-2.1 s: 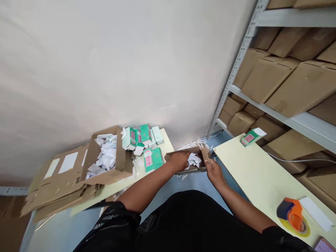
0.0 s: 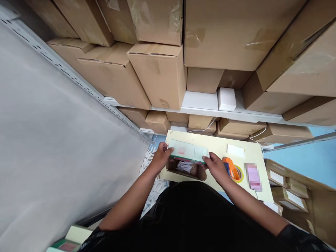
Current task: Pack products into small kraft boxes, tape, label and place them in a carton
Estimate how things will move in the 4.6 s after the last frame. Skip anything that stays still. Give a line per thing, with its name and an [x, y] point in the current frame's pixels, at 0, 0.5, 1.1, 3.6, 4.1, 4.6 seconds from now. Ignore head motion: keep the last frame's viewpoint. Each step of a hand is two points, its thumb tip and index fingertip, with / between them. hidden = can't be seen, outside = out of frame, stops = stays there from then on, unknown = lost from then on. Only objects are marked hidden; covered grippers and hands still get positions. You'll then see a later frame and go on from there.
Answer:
small kraft box: [186, 169] [186, 169] [185, 171] outside outside outside
green product box: [188, 152] [186, 163] [184, 169] outside outside outside
wad of crumpled white paper: [185, 167] [185, 167] [185, 167] outside hidden hidden
left hand: [172, 148]/[168, 149] [172, 160]/[169, 162] [169, 163]/[171, 161] unknown
right hand: [203, 155]/[201, 157] [200, 164]/[200, 166] [202, 170]/[201, 171] outside outside outside/[150, 247]

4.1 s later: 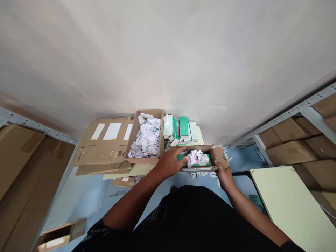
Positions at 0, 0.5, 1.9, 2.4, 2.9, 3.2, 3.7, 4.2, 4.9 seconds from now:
small kraft box: [200, 158] [241, 175] [323, 212] [324, 214] [328, 216] stops
green product box: [193, 162] [235, 176] [316, 212] hidden hidden hidden hidden hidden hidden
wad of crumpled white paper: [197, 157] [240, 171] [328, 210] hidden hidden hidden hidden hidden hidden
orange and blue tape dispenser: outside outside outside outside outside outside outside [332, 217] [326, 214]
left hand: [187, 158]/[187, 147] [225, 171]/[221, 158] [311, 195]/[315, 189] [319, 200]/[316, 200] [316, 200]/[318, 204] [320, 207]/[323, 214] outside/[335, 206] [331, 192]/[322, 197] [307, 181]/[302, 184]
right hand: [216, 161]/[214, 157] [262, 190]/[258, 183] [335, 233]/[334, 238] [332, 231]/outside outside outside outside outside outside

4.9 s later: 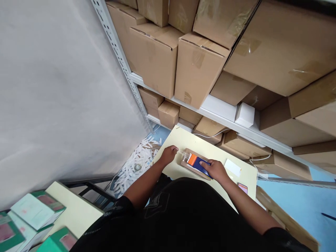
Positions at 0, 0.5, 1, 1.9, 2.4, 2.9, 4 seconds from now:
orange and blue tape dispenser: [197, 162] [196, 161] [196, 162] [223, 177] stops
left hand: [178, 149]/[178, 152] [181, 152]/[182, 152] [190, 170]/[191, 150] [189, 168]/[190, 150] [188, 164]/[188, 147] [185, 168]/[184, 151] [183, 154]/[183, 153]
right hand: [200, 161]/[207, 170] [198, 159]/[203, 167] [197, 158]/[203, 166] [222, 174]/[229, 181] [226, 177]/[225, 183] [212, 185]/[215, 174] [216, 181]/[219, 181]

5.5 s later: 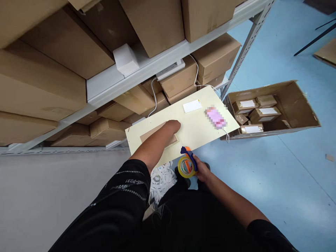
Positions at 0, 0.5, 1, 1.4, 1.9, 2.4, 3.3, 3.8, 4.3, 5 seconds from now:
small kraft box: [159, 137] [160, 139] [159, 143] [163, 139] [168, 136] [167, 135] [170, 137] [171, 137] stops
orange and blue tape dispenser: [187, 163] [182, 165] [179, 165] [179, 146] [183, 160] [189, 144] [186, 140] [185, 157] [191, 144] [186, 138]
left hand: [181, 132]/[181, 129] [160, 139]/[167, 127] [146, 160]/[156, 143] [165, 158]/[158, 138] [177, 150]/[165, 137] [171, 147]/[170, 132] [173, 155]/[170, 138] [178, 152]/[169, 138] [171, 146]/[167, 131] [171, 152]/[171, 134]
right hand: [193, 155]/[188, 160] [190, 156]/[188, 165] [188, 155]/[186, 163] [187, 138]/[183, 145] [192, 153]/[188, 161] [195, 138]/[194, 144] [193, 133]/[191, 139] [195, 150]/[188, 154] [198, 138]/[193, 143] [193, 131]/[190, 136]

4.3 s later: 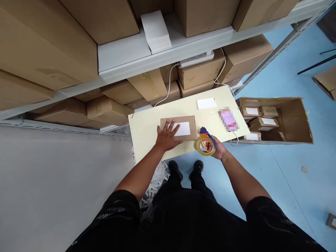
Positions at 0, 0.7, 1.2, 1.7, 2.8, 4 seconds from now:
small kraft box: [178, 129] [180, 128] [178, 124] [178, 123] [177, 130] [169, 137]
orange and blue tape dispenser: [205, 143] [200, 136] [199, 144] [197, 154] [210, 128] [209, 131]
left hand: [182, 141]/[179, 124] [181, 147]/[183, 129] [187, 142]/[182, 125] [187, 141]/[181, 124] [187, 142]/[178, 127] [158, 151]/[154, 139]
right hand: [209, 137]/[204, 142] [205, 129]/[201, 134] unknown

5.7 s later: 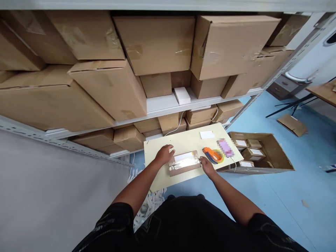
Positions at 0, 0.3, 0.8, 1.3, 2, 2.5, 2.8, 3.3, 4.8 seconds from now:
white shipping label: [207, 134] [207, 134] [209, 134] [206, 136] [206, 135] [207, 135] [207, 135] [204, 114] [187, 157]
left hand: [174, 151]/[174, 148] [192, 143]/[193, 143] [200, 137]/[207, 137] [200, 139]/[200, 141] [203, 133]/[202, 134] [206, 132]/[204, 133] [205, 131]/[204, 132] [202, 117]/[201, 119] [175, 173]/[177, 171]

